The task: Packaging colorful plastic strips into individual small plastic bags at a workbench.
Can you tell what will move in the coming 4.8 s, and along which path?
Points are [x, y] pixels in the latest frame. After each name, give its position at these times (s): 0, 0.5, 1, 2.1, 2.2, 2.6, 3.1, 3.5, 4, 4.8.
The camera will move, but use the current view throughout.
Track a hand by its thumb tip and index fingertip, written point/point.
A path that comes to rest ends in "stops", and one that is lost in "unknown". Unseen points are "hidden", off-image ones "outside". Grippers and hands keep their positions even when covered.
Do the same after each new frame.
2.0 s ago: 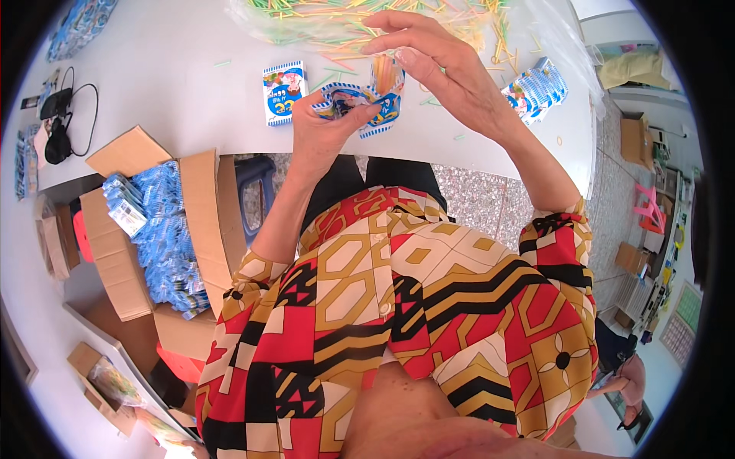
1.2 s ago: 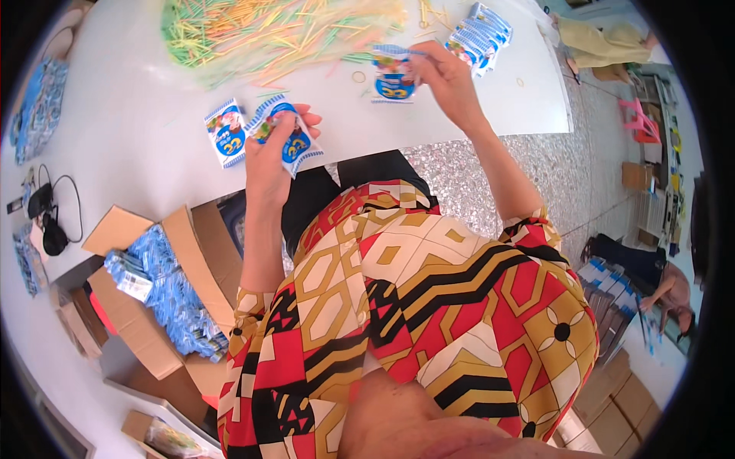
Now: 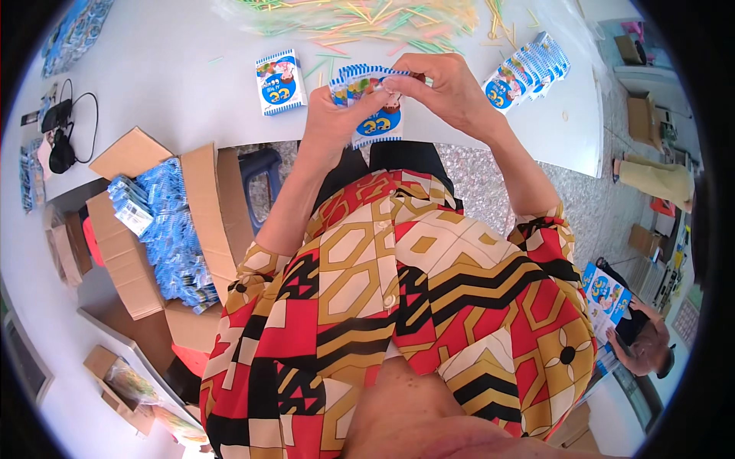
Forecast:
blue and white printed bag: [377, 111] [382, 111] [389, 112] [374, 116] [383, 120] [389, 105] [393, 102] [397, 98] [367, 82] [335, 62]
bunch of blue and white bags: [350, 94] [341, 95] [352, 93] [336, 94] [345, 93] [358, 74] [362, 77] [371, 86] [336, 76] [306, 72]
left hand: [385, 99]/[383, 85] [378, 104]/[376, 84] [389, 106]/[387, 89] [371, 102]/[359, 78] [374, 103]/[364, 83] [388, 84]/[378, 71] [385, 92]/[380, 73] [392, 92]/[386, 82] [366, 80]/[362, 74] [333, 73]/[326, 55]
right hand: [389, 85]/[392, 83] [389, 84]/[387, 73] [392, 88]/[393, 83] [397, 101]/[391, 86] [399, 102]/[399, 91] [412, 97]/[414, 89] [398, 80]/[400, 69] [402, 95]/[400, 84] [360, 62]/[352, 52] outside

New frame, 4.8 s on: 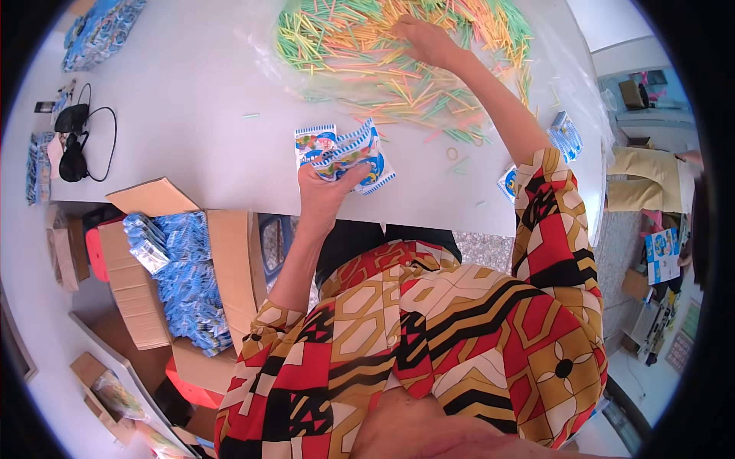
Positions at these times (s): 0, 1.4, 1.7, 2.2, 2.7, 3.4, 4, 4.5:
blue and white printed bag: [367, 157] [372, 163] [373, 162] [382, 157] [389, 148] [399, 158] [407, 157] [408, 159]
bunch of blue and white bags: [339, 164] [343, 168] [343, 168] [349, 163] [358, 156] [368, 155] [375, 158] [376, 162]
handful of colorful plastic strips: hidden hidden [435, 26] [427, 60] [462, 99] [450, 162] [436, 130] [424, 141]
left hand: [366, 169]/[359, 148] [371, 173]/[365, 151] [374, 173]/[368, 150] [380, 168]/[374, 146] [388, 160]/[383, 146] [397, 162]/[390, 155] [401, 165]/[392, 157] [404, 168]/[397, 154]
right hand: [412, 45]/[393, 29] [409, 28]/[413, 25] [434, 25]/[441, 32] [421, 66]/[424, 63] [431, 96]/[430, 89] [421, 158]/[420, 150] [421, 135]/[411, 128] [435, 114]/[416, 113]

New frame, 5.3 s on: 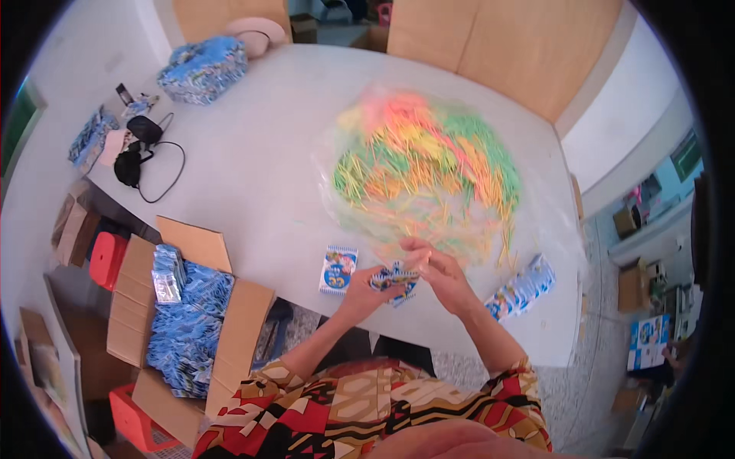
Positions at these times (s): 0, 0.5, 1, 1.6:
blue and white printed bag: [403, 286] [405, 293] [472, 273] [490, 302]
bunch of blue and white bags: [382, 280] [384, 288] [388, 294] [398, 300]
left hand: [400, 288]/[398, 277] [404, 298]/[405, 283] [403, 298]/[399, 287] [414, 304]/[409, 292]
right hand: [420, 268]/[406, 260] [424, 282]/[421, 275] [486, 267]/[483, 262] [503, 299]/[505, 295]

